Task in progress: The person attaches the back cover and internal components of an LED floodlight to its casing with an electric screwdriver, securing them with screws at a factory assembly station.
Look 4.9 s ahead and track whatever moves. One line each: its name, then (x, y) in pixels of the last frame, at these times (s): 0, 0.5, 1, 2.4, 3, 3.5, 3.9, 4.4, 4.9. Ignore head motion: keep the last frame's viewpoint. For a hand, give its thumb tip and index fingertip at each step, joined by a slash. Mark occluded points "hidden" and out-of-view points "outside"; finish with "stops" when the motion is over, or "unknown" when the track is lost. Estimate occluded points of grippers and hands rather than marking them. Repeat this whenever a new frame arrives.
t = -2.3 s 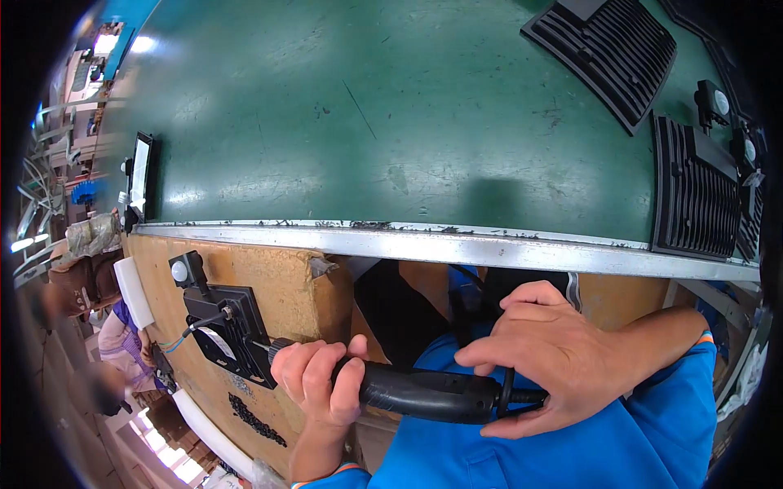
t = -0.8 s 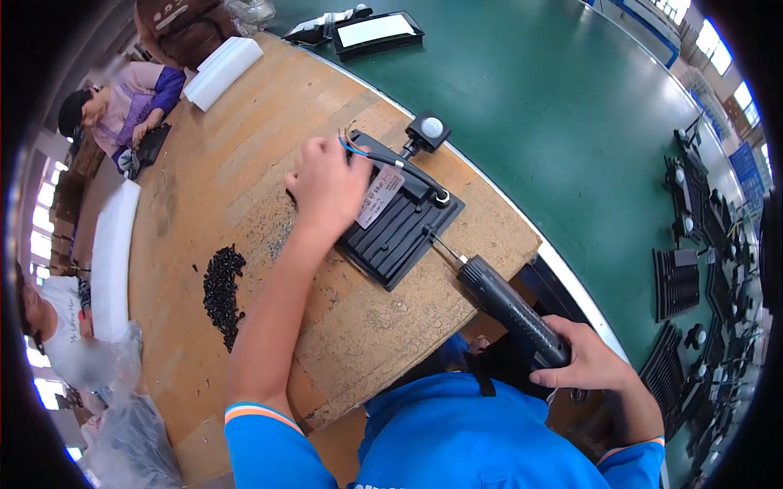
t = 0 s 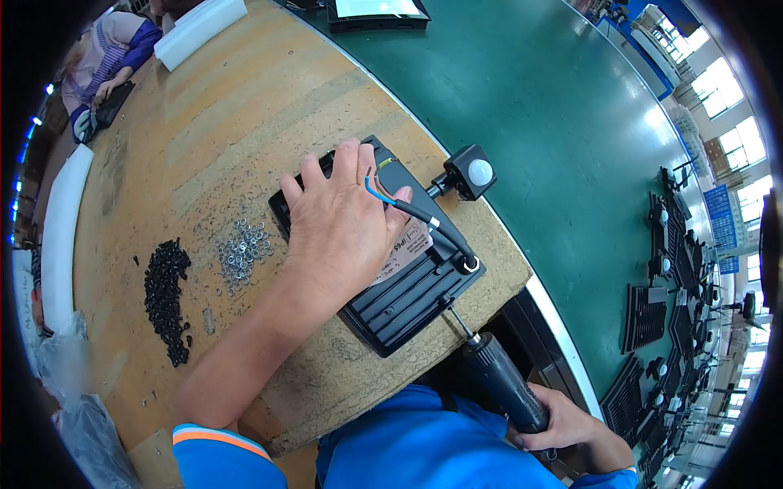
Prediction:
black electric screwdriver: (502, 381) (507, 379) (502, 378) (496, 385) (490, 386) (521, 410) stops
black LED floodlight with motion sensor: (379, 248) (381, 248) (390, 251) (402, 265) (402, 258) stops
left hand: (391, 197)/(360, 152) (401, 194)/(361, 154) (396, 193)/(366, 152) (389, 188)/(370, 149) (342, 211)/(343, 161) (505, 387)/(522, 385) (518, 381)/(536, 385) (512, 382)/(534, 387) (515, 375)/(531, 385)
right hand: (514, 444)/(508, 412) (530, 445)/(508, 408) (516, 449)/(513, 399) (511, 448)/(508, 401) (505, 440)/(515, 383) (533, 450)/(561, 394) (529, 459)/(555, 426) (528, 462)/(553, 436) (527, 458)/(552, 429)

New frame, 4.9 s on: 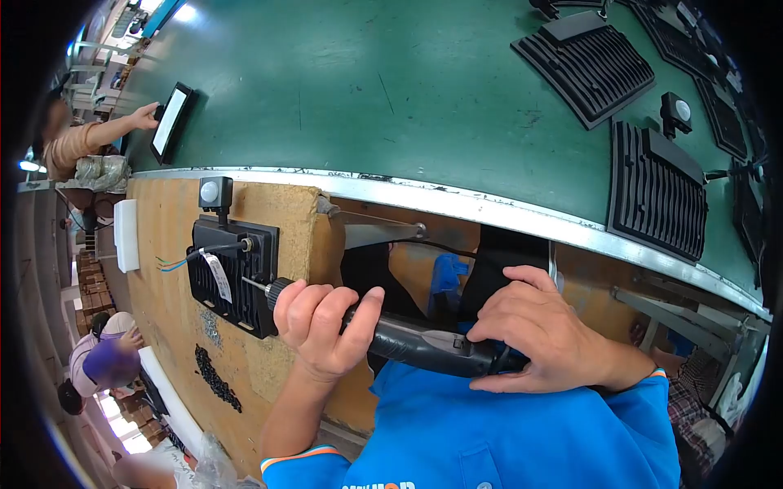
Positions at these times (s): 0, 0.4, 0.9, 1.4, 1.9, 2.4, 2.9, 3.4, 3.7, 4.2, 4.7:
black electric screwdriver: (389, 337) (402, 326) (429, 271) (436, 287) (426, 300) (404, 303) (390, 298) (404, 287) (401, 257) (444, 290) (404, 299)
black LED floodlight with motion sensor: (234, 275) (234, 275) (234, 275) (227, 266) (227, 267) (229, 266) (233, 263) (237, 266) (231, 273) (234, 284) (223, 308)
left hand: (371, 292)/(373, 299) (386, 314)/(390, 300) (264, 301)/(253, 286) (263, 294)/(260, 297) (266, 301)/(236, 277) (269, 302)/(249, 299) (272, 310)/(254, 307) (274, 311)/(258, 308) (269, 314)/(253, 319) (274, 341)/(262, 341) (238, 367)/(199, 351)
right hand: (482, 381)/(473, 336) (484, 382)/(467, 330) (465, 357)/(446, 288) (476, 361)/(458, 298) (468, 374)/(448, 310) (446, 377)/(427, 313) (426, 373)/(413, 314) (444, 368)/(428, 300) (457, 344)/(433, 271) (481, 386)/(457, 293) (445, 390)/(424, 312)

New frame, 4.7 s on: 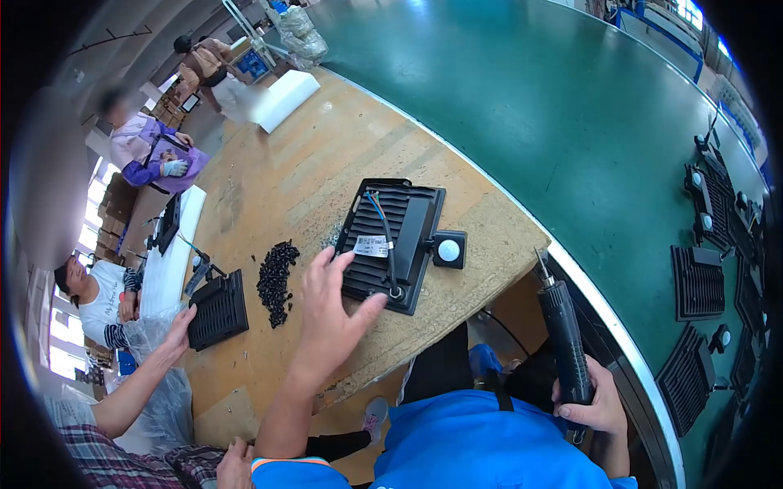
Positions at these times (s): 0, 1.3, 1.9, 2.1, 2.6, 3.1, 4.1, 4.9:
black electric screwdriver: (565, 345) (572, 348) (541, 348) (523, 333) (501, 350) (491, 339) (562, 355) (538, 361)
black LED floodlight with motion sensor: (391, 244) (425, 215) (419, 213) (419, 213) (419, 213) (419, 213) (444, 247) (443, 254)
black U-shaped mounting bracket: (350, 229) (430, 170) (425, 170) (425, 170) (425, 170) (425, 170) (467, 199) (469, 207)
left hand: (381, 301)/(345, 255) (367, 218)/(369, 180) (549, 310)/(550, 299) (510, 275)/(508, 278) (456, 302)/(457, 292) (471, 293)/(472, 284) (479, 232)/(488, 216) (474, 234)/(484, 206)
right hand: (557, 415)/(559, 362) (564, 416)/(567, 368) (540, 421)/(542, 364) (540, 397)/(561, 340) (527, 408)/(542, 369) (523, 415)/(540, 366) (569, 416)/(556, 374) (553, 422)/(544, 385)

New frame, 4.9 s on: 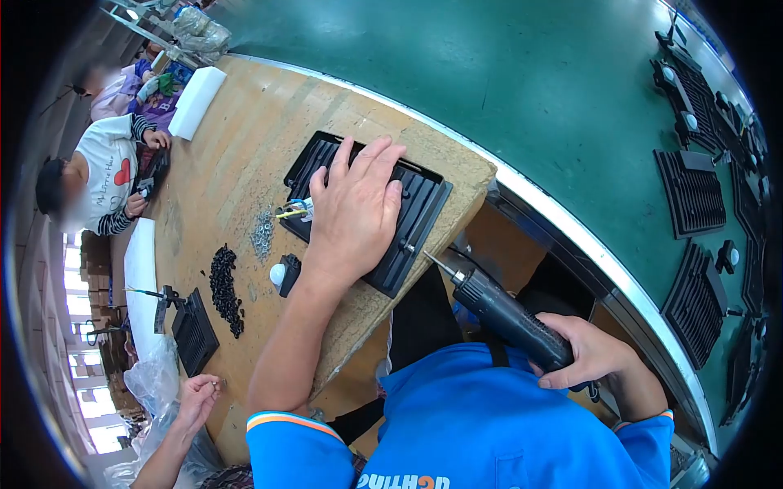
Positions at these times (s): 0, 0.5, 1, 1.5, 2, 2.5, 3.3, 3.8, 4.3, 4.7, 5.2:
black electric screwdriver: (510, 318) (506, 314) (511, 312) (514, 307) (509, 294) (516, 301) (477, 350) (470, 351) (518, 326) (524, 313) (521, 310)
black LED floodlight with motion sensor: (366, 215) (366, 213) (366, 214) (366, 211) (362, 202) (358, 189) stops
black U-shaped mounting bracket: (382, 153) (380, 151) (382, 150) (380, 150) (379, 139) (381, 124) stops
small black screw: (410, 247) (410, 247) (411, 248) (411, 248) (405, 225) (422, 224) (382, 276) hidden hidden hidden hidden
left hand: (389, 184)/(396, 148) (389, 181)/(393, 152) (388, 182)/(393, 153) (392, 183)/(388, 148) (387, 170)/(385, 136) (369, 180)/(382, 163) (384, 294)/(414, 292) (269, 313)/(295, 323) (230, 318)/(238, 332) (195, 395)/(207, 398) (183, 397)/(193, 400)
right hand: (540, 390)/(523, 344) (538, 381)/(522, 338) (544, 370)/(523, 336) (551, 366)/(532, 317) (543, 365)/(523, 317) (547, 371)/(528, 330) (522, 410)/(501, 365) (501, 417)/(483, 366) (535, 400)/(523, 344) (542, 387)/(529, 326) (528, 387)/(525, 320)

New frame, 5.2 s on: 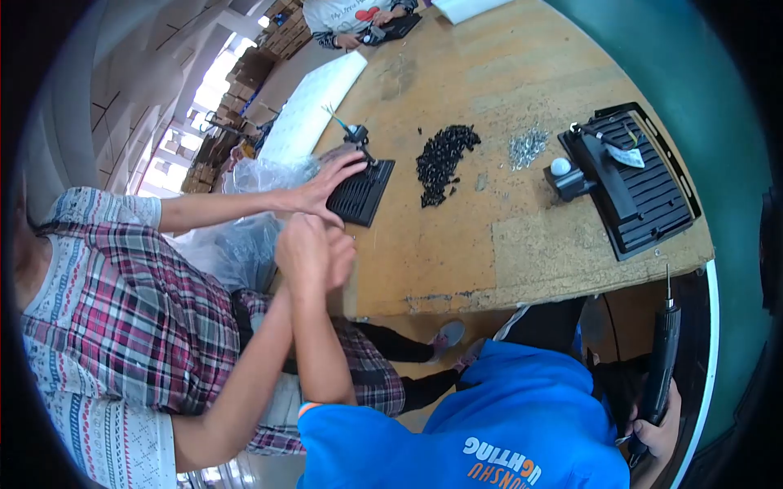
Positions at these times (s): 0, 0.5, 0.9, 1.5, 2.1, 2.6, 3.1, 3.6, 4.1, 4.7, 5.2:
black electric screwdriver: (662, 363) (659, 363) (652, 359) (645, 370) (637, 386) (632, 391) (638, 384) (655, 381) (660, 366) (660, 332) (662, 341)
black U-shaped mounting bracket: (670, 155) (670, 155) (670, 155) (670, 155) (670, 155) (670, 155) (670, 155) (670, 155) (670, 155) (676, 165) (686, 165)
small black screw: hidden hidden hidden hidden (609, 312) (632, 302) (622, 288) (654, 278) (661, 265) (648, 224) (653, 243)
small silver washer: (653, 248) (653, 248) (653, 248) (653, 248) (653, 248) (653, 248) (653, 248) (652, 252) (652, 237) (650, 219) (653, 220)
left hand: (319, 215)/(323, 225) (322, 239)/(319, 245) (455, 214)/(452, 209) (460, 179)/(457, 172) (603, 312)/(611, 299) (626, 305)/(633, 297) (647, 281)/(653, 278) (655, 253)/(662, 246) (654, 235)/(659, 233) (653, 219)/(654, 216) (657, 221)/(656, 218)
right hand: (632, 422)/(649, 375) (634, 417)/(649, 370) (626, 416)/(641, 369) (621, 431)/(636, 388) (620, 449)/(634, 398) (619, 449)/(633, 399) (620, 449)/(632, 400) (633, 445)/(644, 399) (640, 427)/(648, 387) (647, 392)/(656, 348) (647, 402)/(656, 358)

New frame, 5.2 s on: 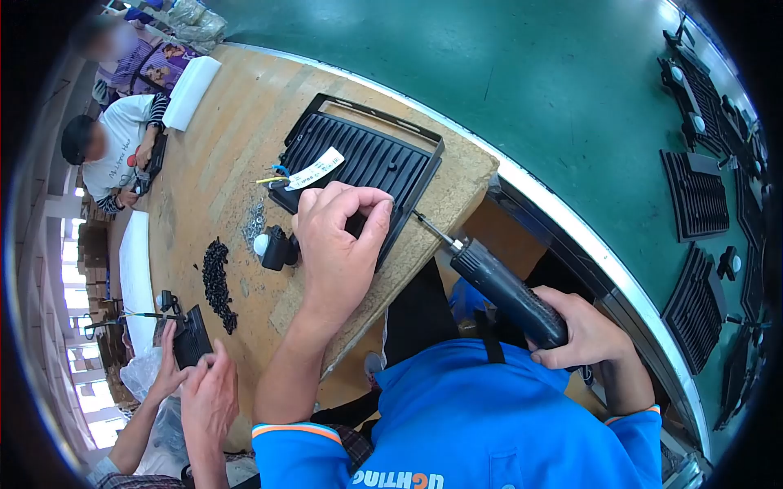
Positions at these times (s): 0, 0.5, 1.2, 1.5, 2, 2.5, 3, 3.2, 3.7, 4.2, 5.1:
black electric screwdriver: (508, 292) (499, 281) (518, 302) (525, 311) (532, 318) (522, 323) (518, 326) (516, 325) (515, 324) (506, 331) (505, 335)
black U-shaped mounting bracket: (382, 115) (387, 109) (407, 115) stops
small black screw: (418, 215) (407, 201) hidden hidden hidden hidden hidden hidden hidden hidden hidden
small silver washer: (393, 200) (399, 199) (385, 203) (369, 209) hidden hidden hidden hidden hidden hidden hidden
left hand: (385, 209)/(383, 206) (392, 207)/(392, 203) (371, 206)/(370, 201) (360, 218)/(357, 216) (332, 294)/(329, 290) (269, 293)/(270, 293) (248, 280)/(250, 281) (257, 284)/(256, 284) (250, 265)/(247, 261) (248, 261)/(246, 262) (223, 287)/(216, 280)
right hand: (536, 360)/(517, 309) (528, 351)/(509, 297) (545, 371)/(528, 319) (550, 379)/(534, 330) (551, 389)/(537, 338) (539, 398)/(528, 337) (534, 398)/(523, 339) (533, 397)/(523, 337) (532, 398)/(520, 338) (531, 400)/(517, 348) (526, 405)/(513, 347)

